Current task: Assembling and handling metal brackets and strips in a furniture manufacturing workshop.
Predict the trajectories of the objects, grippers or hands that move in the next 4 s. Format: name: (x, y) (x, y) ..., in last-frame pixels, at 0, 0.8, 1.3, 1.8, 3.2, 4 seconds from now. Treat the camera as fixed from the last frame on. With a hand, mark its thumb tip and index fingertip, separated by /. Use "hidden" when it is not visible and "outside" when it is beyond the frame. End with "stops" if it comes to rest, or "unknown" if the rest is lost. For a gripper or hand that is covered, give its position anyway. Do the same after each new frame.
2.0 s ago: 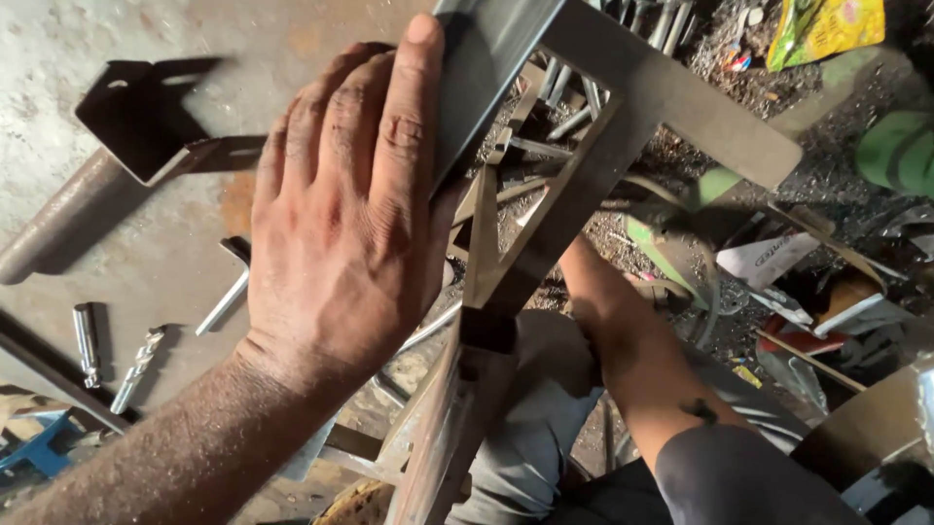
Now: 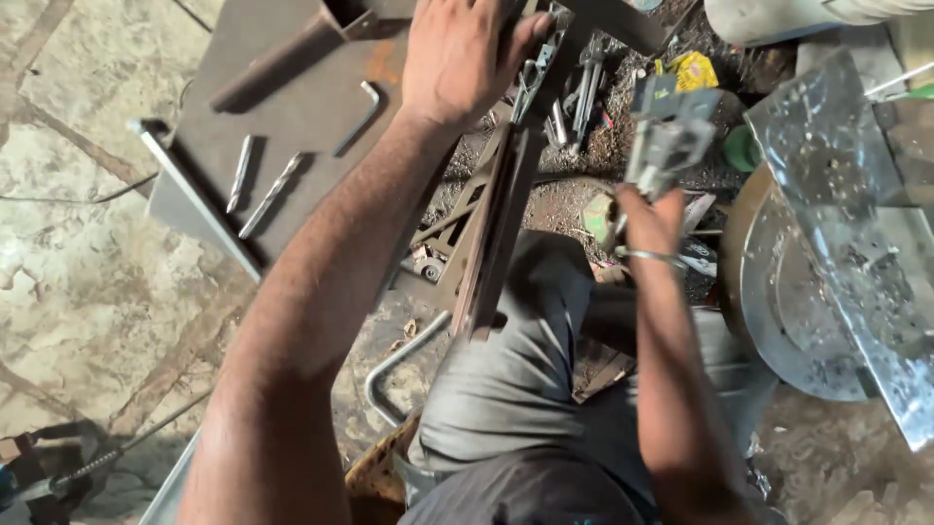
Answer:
bundle of steel rods with U-brackets: (664, 146) (456, 65) (469, 72) (480, 99) (478, 25) (414, 275)
small bunch of steel rods with U-brackets: (581, 90) (581, 90) (581, 90) (573, 102) (590, 113) (585, 219)
left hand: (542, 29)/outside (450, 72)/(427, 8) (454, 80)/(437, 61) (440, 73)/(436, 52) (447, 46)/(439, 14) (411, 267)/(470, 255)
right hand: (620, 188)/(626, 179) (617, 189)/(627, 171) (550, 170)/(555, 171) (541, 143)/(559, 109) (562, 143)/(575, 130) (543, 329)/(554, 251)

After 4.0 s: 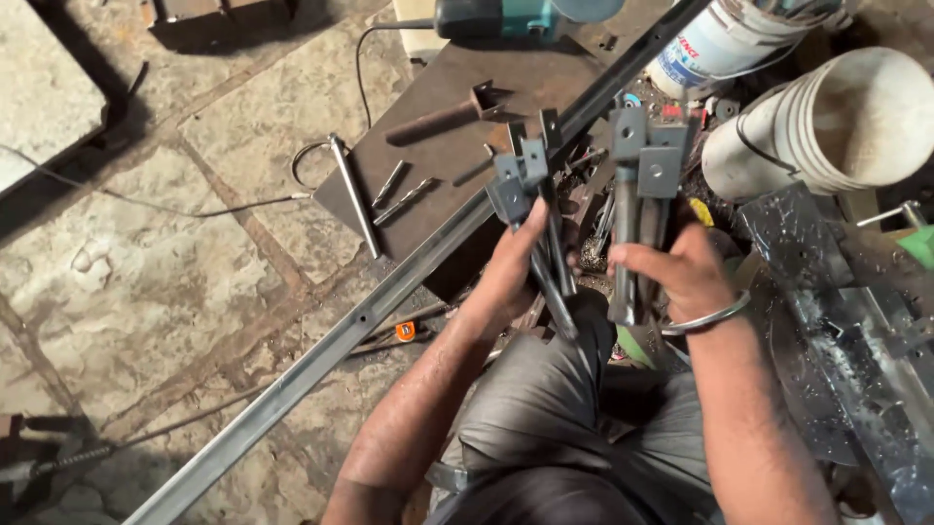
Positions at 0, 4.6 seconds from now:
bundle of steel rods with U-brackets: (534, 219) (390, 210)
left hand: (543, 203)/(568, 218) (375, 209)/(376, 207)
right hand: (619, 254)/(627, 215) (574, 244)/(574, 247)

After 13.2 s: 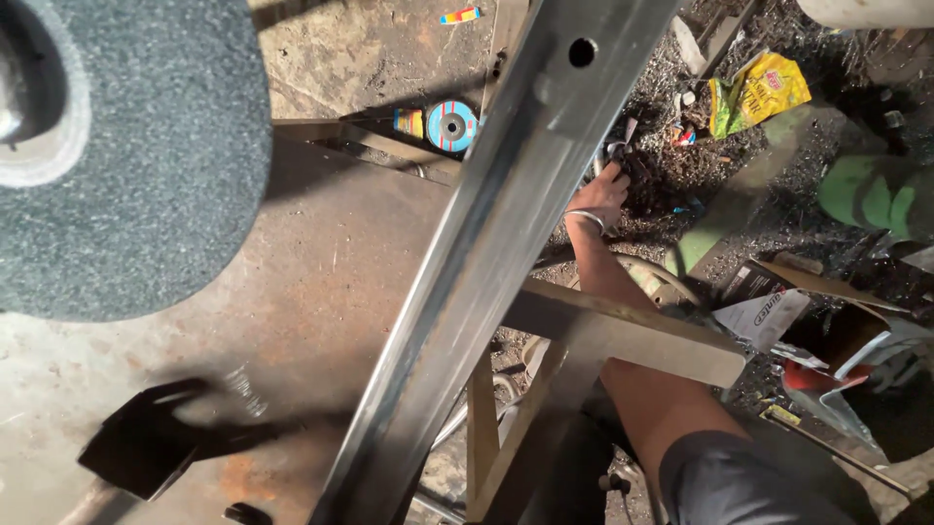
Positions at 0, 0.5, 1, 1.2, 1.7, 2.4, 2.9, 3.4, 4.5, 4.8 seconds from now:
bundle of steel rods with U-brackets: hidden hidden (34, 515) (184, 489) outside outside outside outside hidden hidden
handful of steel rods with U-brackets: (610, 157) (618, 147) (640, 143) (653, 187) (696, 341) outside outside outside outside outside
right hand: (579, 174)/(616, 167) (574, 151)/(621, 149) (617, 166)/(610, 154) (621, 184)/(620, 181) (671, 348)/(670, 328) outside outside unknown

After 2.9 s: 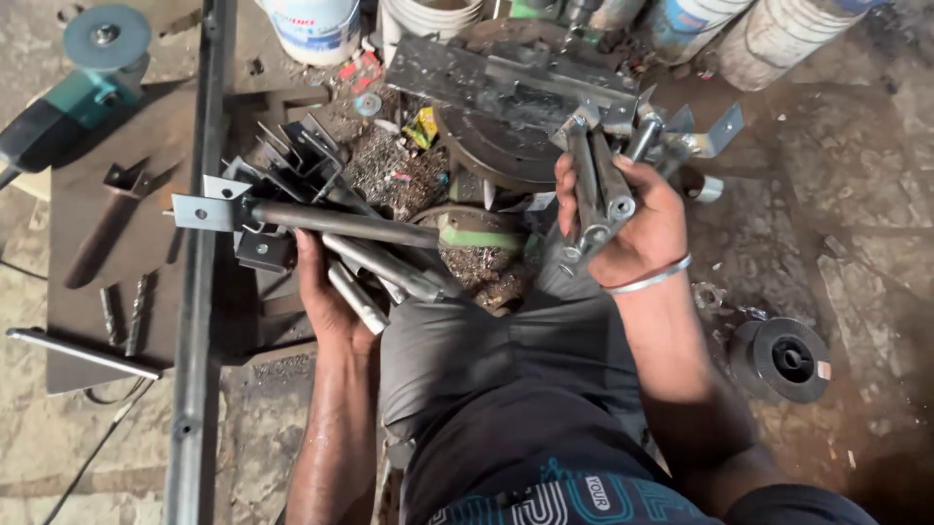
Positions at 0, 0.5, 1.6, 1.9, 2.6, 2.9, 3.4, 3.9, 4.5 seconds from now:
bundle of steel rods with U-brackets: (314, 226) (387, 190) (392, 1) (406, 5) (537, 201) (576, 212) (639, 171) (646, 146) outside
handful of steel rods with U-brackets: (606, 175) (674, 171) (633, 182) (633, 185) (697, 169) (670, 198) (724, 181) (718, 171) outside
left hand: (295, 234)/(335, 215) (365, 183)/(392, 164) outside outside (529, 185)/(552, 195) (580, 227)/(584, 239) (649, 195)/(642, 188) (643, 174)/(637, 175) (846, 11)/(832, 28)
right hand: (627, 162)/(572, 148) (699, 147)/(645, 141) (647, 159)/(617, 148) (649, 164)/(620, 150) (679, 211)/(661, 179) (648, 240)/(664, 190) (680, 223)/(734, 176) (687, 175)/(704, 184) outside

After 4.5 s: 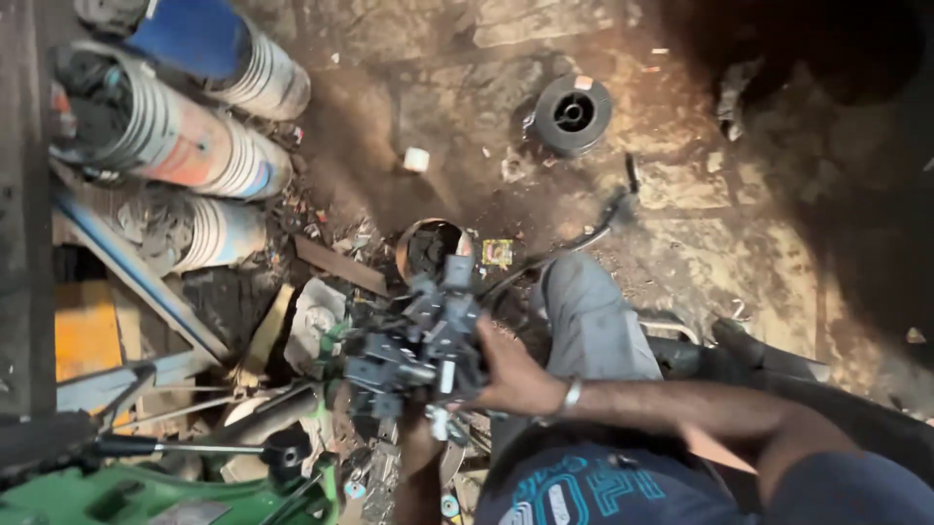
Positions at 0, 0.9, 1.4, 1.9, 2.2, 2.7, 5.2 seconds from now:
bundle of steel rods with U-brackets: (391, 367) outside outside outside outside outside outside
handful of steel rods with U-brackets: (452, 332) outside outside outside outside outside hidden
left hand: (431, 395)/(429, 377) (666, 54)/(685, 48) outside unknown
right hand: (450, 407)/(462, 305) outside outside outside outside outside unknown

